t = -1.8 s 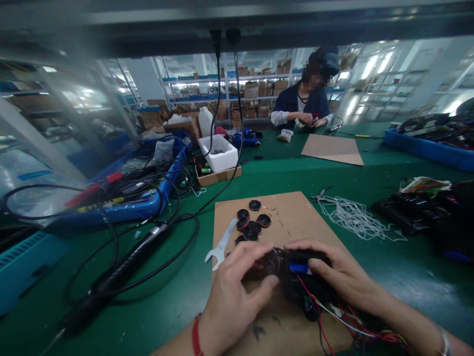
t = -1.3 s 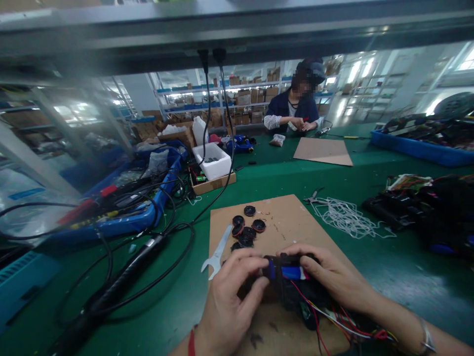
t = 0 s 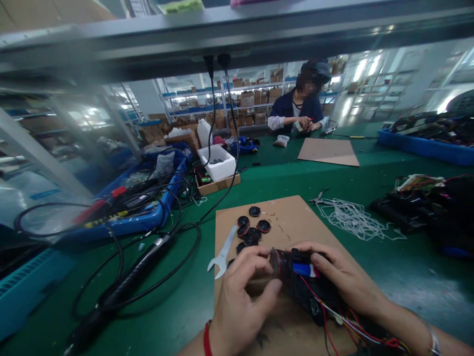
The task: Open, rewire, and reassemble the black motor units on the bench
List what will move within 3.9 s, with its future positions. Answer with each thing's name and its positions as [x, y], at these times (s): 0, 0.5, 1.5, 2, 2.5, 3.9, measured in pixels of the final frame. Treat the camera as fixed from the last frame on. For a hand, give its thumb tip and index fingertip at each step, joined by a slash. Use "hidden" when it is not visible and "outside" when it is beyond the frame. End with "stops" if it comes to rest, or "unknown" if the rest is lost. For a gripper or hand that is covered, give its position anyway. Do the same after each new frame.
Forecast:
black motor unit with blue cylinder and wires: [310, 283] [309, 286] [309, 294] [312, 290] [302, 286] [313, 291]
round black cap with red seal: [275, 263] [276, 272] [272, 278] [253, 279] [266, 261] [286, 270]
left hand: [274, 283]/[272, 283] [275, 285]/[277, 262] [274, 287]/[277, 271] [267, 279]/[273, 260] [268, 262]/[269, 241] [264, 287]/[289, 289]
right hand: [307, 254]/[292, 253] [310, 270]/[290, 260] [303, 264]/[286, 263] [304, 258]/[289, 259] [297, 257]/[284, 256] [307, 255]/[291, 255]

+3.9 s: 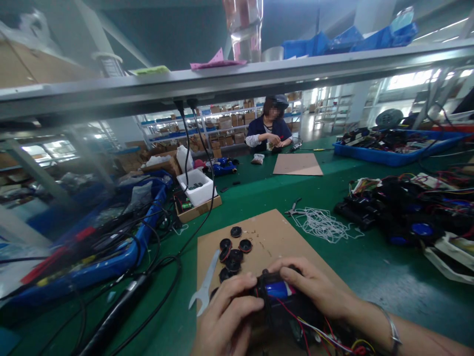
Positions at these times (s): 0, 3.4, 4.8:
black motor unit with blue cylinder and wires: [287, 305] [285, 312] [287, 281]
round black cap with red seal: [260, 289] [254, 300] [261, 267]
left hand: [242, 312]/[263, 308] [253, 325]/[257, 300] [199, 284]/[193, 278]
right hand: [278, 269]/[268, 272] [282, 291]/[268, 287] [286, 259]/[279, 256]

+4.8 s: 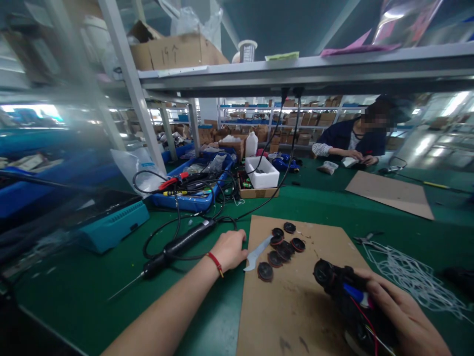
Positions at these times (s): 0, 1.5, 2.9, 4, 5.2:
black motor unit with blue cylinder and wires: [354, 302] [371, 311] [376, 324] [346, 317] [334, 319]
round black cap with red seal: [321, 271] [327, 283] [333, 299] hidden hidden
flat silver wrench: [257, 254] [291, 287] [307, 290] [259, 286] [259, 286]
left hand: [251, 250]/[245, 243] [292, 286]/[293, 294] [288, 289]/[299, 286] [319, 308]/[324, 294] [324, 309]/[330, 303]
right hand: [364, 280]/[346, 274] [377, 300]/[354, 281] [363, 281]/[360, 304] [359, 349]/[325, 254] [323, 339]/[315, 292]

